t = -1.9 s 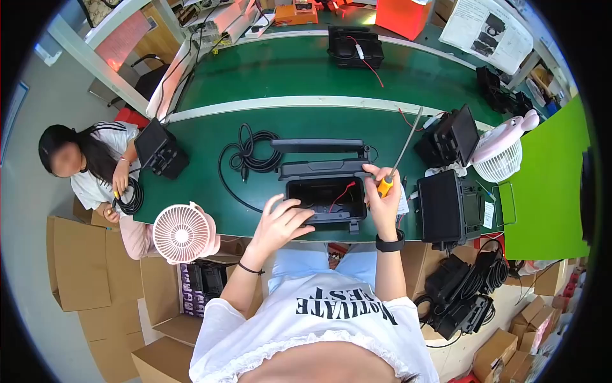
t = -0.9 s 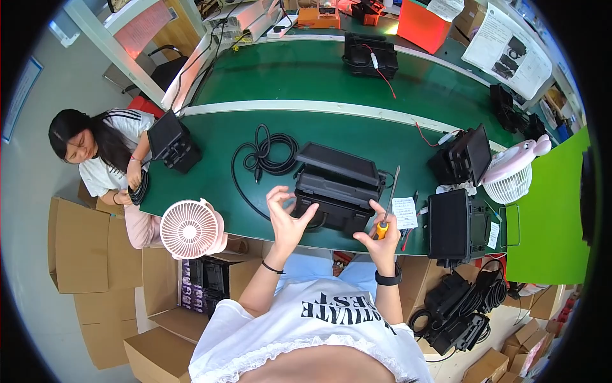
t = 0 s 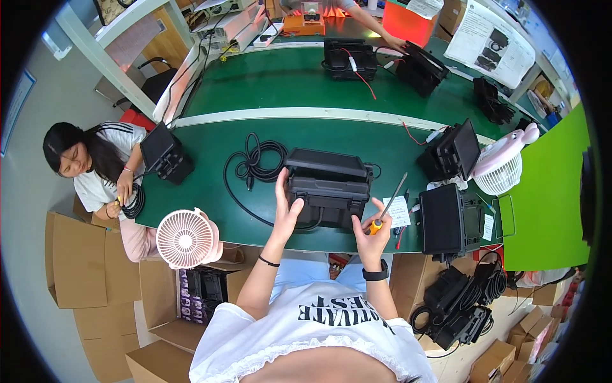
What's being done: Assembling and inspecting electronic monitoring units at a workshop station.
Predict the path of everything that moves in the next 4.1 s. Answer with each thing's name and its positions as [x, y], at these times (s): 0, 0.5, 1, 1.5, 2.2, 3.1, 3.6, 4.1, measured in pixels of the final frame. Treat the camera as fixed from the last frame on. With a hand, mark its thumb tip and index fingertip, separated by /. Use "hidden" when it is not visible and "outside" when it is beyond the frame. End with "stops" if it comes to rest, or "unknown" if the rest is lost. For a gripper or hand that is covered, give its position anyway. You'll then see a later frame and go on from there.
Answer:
yellow-handled screwdriver: [380, 219] [375, 206] [382, 191] [377, 185] [390, 200] [360, 243] [356, 243] [352, 245]
black monitor case unit: [327, 189] [327, 189] [327, 192] [326, 189] [331, 182] [333, 179] stops
left hand: [303, 199]/[282, 168] [303, 195]/[287, 169] [304, 197]/[286, 175] [299, 198]/[280, 180] [341, 189]/[345, 163] [311, 160]/[317, 161] stops
right hand: [355, 216]/[374, 217] [352, 209]/[369, 204] [359, 193]/[378, 189] [355, 188]/[369, 183] [380, 207]/[385, 196] [358, 250]/[362, 235] [358, 251]/[361, 234] [350, 254]/[347, 239]

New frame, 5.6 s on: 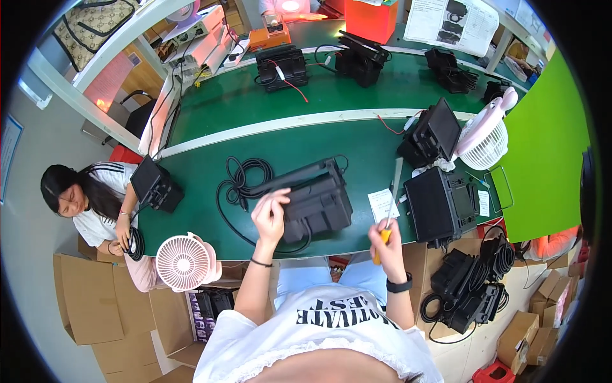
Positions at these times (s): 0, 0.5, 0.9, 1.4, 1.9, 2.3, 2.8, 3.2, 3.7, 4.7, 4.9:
yellow-handled screwdriver: [387, 228] [380, 213] [378, 207] [369, 203] [369, 203] [368, 212] [358, 215] [354, 227] [353, 226] [355, 217] [358, 220]
black monitor case unit: [310, 199] [313, 224] [319, 206] [317, 190] [317, 188] [253, 157] [200, 160] stops
black monitor case unit: [281, 68] [281, 68] [281, 68] [281, 68] [281, 68] [281, 68] [281, 68] [281, 68] [296, 43] [365, 119] [375, 125]
coiled black cable: [249, 180] [249, 180] [249, 180] [248, 176] [310, 184] [247, 143] [190, 143] stops
left hand: [278, 194]/[285, 196] [302, 256]/[267, 228] [313, 238]/[275, 203] [258, 186]/[250, 179] [328, 222]/[343, 195] [262, 154]/[268, 130] [240, 128]/[234, 110] [257, 94]/[239, 82] [283, 79]/[265, 75] [372, 153]/[360, 136] [343, 107]/[342, 100]
right hand: [366, 242]/[372, 237] [359, 215]/[373, 212] [363, 208]/[372, 206] [347, 207]/[362, 201] [356, 204]/[361, 199] [353, 213]/[361, 210] [346, 220]/[350, 217] [341, 229]/[345, 226] [341, 230]/[345, 228] [341, 220]/[345, 217] [344, 222]/[348, 220]

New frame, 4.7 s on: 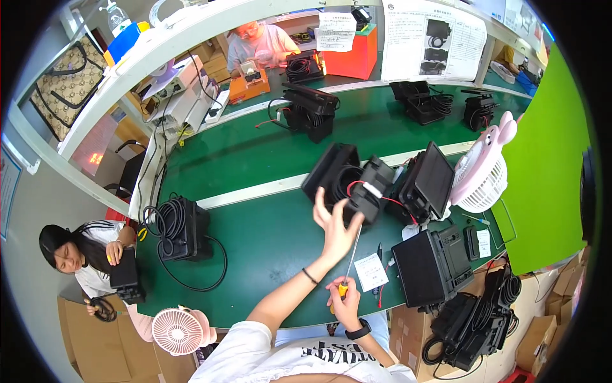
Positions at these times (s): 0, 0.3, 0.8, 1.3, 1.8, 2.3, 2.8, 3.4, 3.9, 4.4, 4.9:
yellow-handled screwdriver: [345, 282] [349, 285] [344, 290] [348, 280] [360, 280] [349, 276] [359, 283] stops
black monitor case unit: [348, 184] [361, 185] stops
black monitor case unit: [310, 111] [310, 111] [308, 112] [279, 166] [290, 284] [286, 292] [308, 275] stops
coiled black cable: [298, 118] [298, 118] [294, 118] [272, 169] [300, 280] [298, 281] [226, 252] [234, 263] stops
left hand: [360, 217]/[345, 199] [323, 173]/[322, 164] [316, 142]/[309, 131] [275, 191]/[272, 186] [297, 282]/[288, 275] [289, 295]/[275, 275] [214, 262]/[194, 254] [265, 308]/[261, 295] [312, 312]/[303, 302] [301, 300]/[292, 285] [284, 301]/[277, 306]
right hand: [332, 286]/[335, 282] [334, 288]/[338, 286] [331, 294]/[335, 291] [335, 284]/[338, 281] [346, 280]/[351, 277] [330, 298]/[344, 277] [335, 310]/[350, 279] stops

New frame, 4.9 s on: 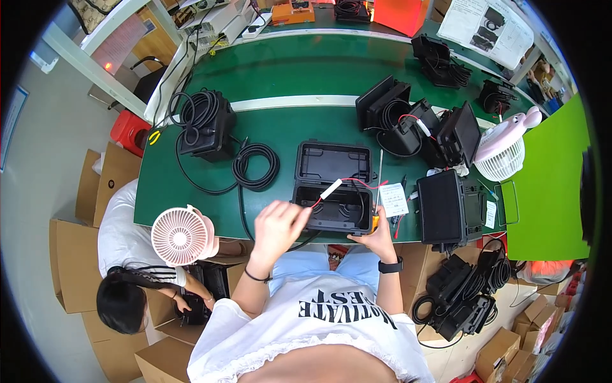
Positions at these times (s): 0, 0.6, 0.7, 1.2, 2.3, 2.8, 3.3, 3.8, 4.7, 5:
yellow-handled screwdriver: [376, 212] [377, 211] [377, 211] [377, 211] [392, 170] [389, 159] [391, 188] [384, 187] [378, 189] [377, 191]
black monitor case unit: [333, 187] [334, 186] [335, 187] [334, 186] [331, 193] [329, 190] [318, 183] [314, 181] [314, 174] [315, 173]
left hand: [306, 210]/[297, 215] [310, 207]/[306, 194] [322, 208]/[319, 189] [304, 216]/[312, 203] [337, 241]/[351, 213] [335, 240]/[351, 214] [335, 222]/[339, 197] [304, 212]/[286, 200] [298, 201]/[286, 185] [290, 190]/[282, 187]
right hand: [347, 236]/[366, 206] [348, 236]/[367, 206] [348, 235]/[368, 206] [349, 236]/[368, 206] [376, 172]/[388, 171] [371, 158]/[384, 160] [363, 188]/[381, 188] [359, 186]/[374, 189] [357, 184]/[368, 189] [357, 186]/[367, 190]

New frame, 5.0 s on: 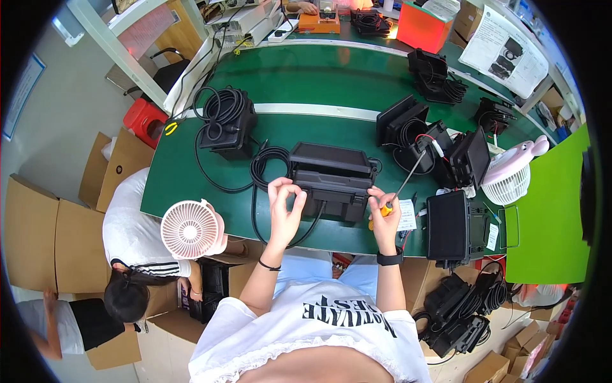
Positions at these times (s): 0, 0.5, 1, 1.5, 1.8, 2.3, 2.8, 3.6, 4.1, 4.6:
yellow-handled screwdriver: [389, 205] [379, 215] [383, 206] [379, 198] [382, 195] [380, 196] [388, 231] [361, 245] [355, 250] [348, 259]
left hand: [306, 195]/[299, 191] [304, 190]/[288, 165] [305, 187]/[290, 168] [305, 188]/[290, 170] [305, 193]/[287, 174] [304, 195]/[281, 177] [334, 201]/[335, 171] [342, 163]/[344, 158] [337, 162]/[338, 158] [333, 163]/[333, 159]
right hand: [371, 198]/[380, 203] [367, 211]/[372, 217] [361, 204]/[373, 205] [358, 196]/[374, 198] [359, 194]/[376, 194] [363, 192]/[377, 188] [380, 238]/[391, 215] [360, 253]/[363, 235] [353, 258]/[356, 238] [346, 267]/[347, 248]

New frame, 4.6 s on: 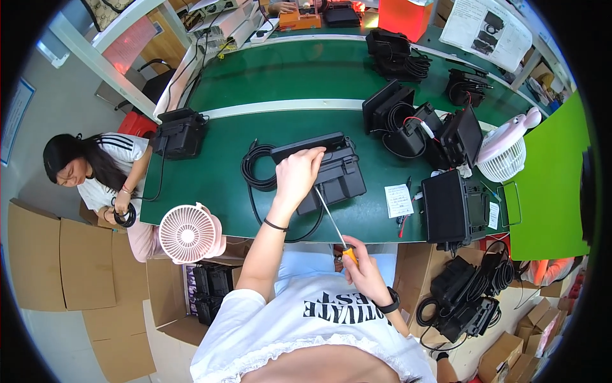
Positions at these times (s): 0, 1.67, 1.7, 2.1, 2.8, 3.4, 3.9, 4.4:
yellow-handled screwdriver: [346, 249] [385, 206] [385, 207] [390, 210] [384, 207] stops
black monitor case unit: [320, 173] [321, 217] [321, 216] [316, 224] [280, 159] [291, 157] [291, 157] [296, 159]
coiled black cable: [260, 168] [260, 168] [260, 168] [260, 168] [260, 168] [229, 148] [308, 161] [301, 164]
left hand: [322, 154]/[322, 150] [312, 254]/[307, 260] [309, 254]/[296, 257] [305, 259]/[283, 214] [297, 198]/[247, 175] [233, 162]/[230, 158] [310, 205]/[297, 165] [303, 194]/[253, 158]
right hand: [344, 258]/[344, 239] [368, 206]/[378, 201] [367, 207]/[377, 202] [366, 215]/[384, 208] [371, 208]/[377, 202] stops

